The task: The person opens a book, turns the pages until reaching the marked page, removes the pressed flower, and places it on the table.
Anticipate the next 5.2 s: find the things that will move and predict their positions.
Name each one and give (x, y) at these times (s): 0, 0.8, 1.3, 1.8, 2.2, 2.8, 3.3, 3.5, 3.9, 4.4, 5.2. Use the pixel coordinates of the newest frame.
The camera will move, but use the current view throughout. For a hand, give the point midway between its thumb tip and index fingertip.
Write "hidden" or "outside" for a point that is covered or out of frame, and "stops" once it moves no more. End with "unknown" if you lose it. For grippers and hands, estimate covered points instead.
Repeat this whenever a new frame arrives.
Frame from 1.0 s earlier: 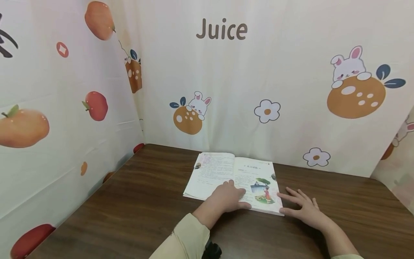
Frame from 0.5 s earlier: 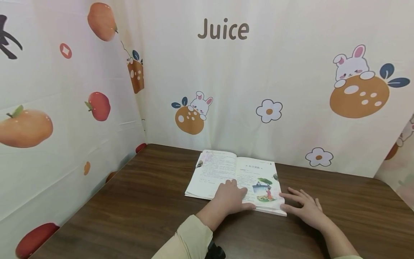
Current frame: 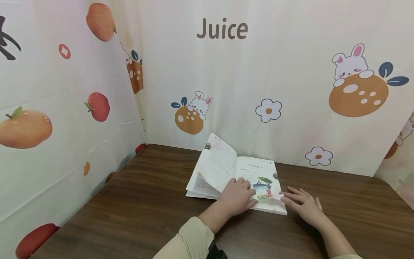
left hand: (256, 201) (258, 192) (241, 171) (210, 171) (199, 180) (194, 191) (232, 183) (244, 187) (241, 189) (247, 196) (248, 199)

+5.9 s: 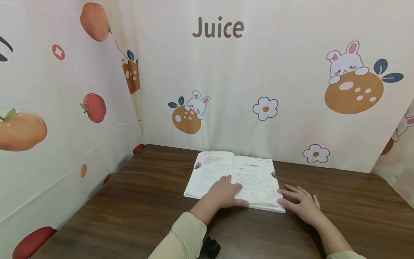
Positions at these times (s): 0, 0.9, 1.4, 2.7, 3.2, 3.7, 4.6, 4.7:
left hand: (246, 197) (251, 180) (225, 158) (197, 187) (230, 179) (242, 194) (248, 199) (248, 199)

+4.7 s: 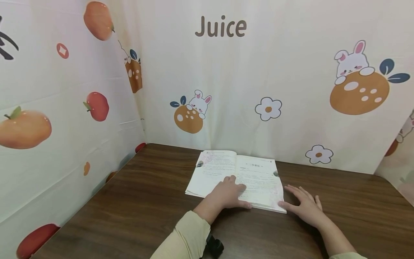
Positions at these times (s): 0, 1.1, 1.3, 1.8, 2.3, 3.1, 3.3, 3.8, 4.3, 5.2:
left hand: (249, 200) (235, 167) (231, 163) (212, 164) (195, 178) (209, 173) (236, 182) (243, 192) (247, 197) (246, 182)

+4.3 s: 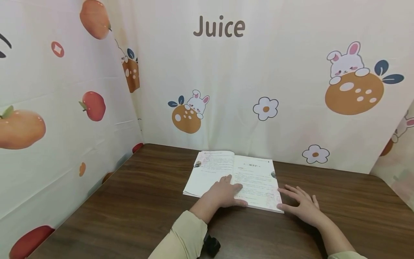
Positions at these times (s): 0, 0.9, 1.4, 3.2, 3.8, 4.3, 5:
left hand: (246, 197) (244, 182) (234, 170) unknown
right hand: (280, 198) (285, 191) unknown

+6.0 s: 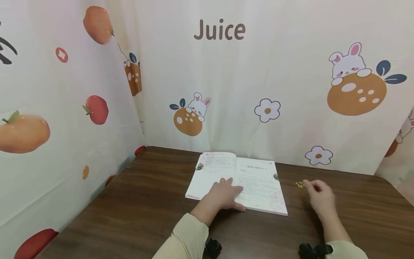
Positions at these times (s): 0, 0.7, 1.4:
left hand: (243, 200) (202, 186) unknown
right hand: (301, 186) (276, 203) unknown

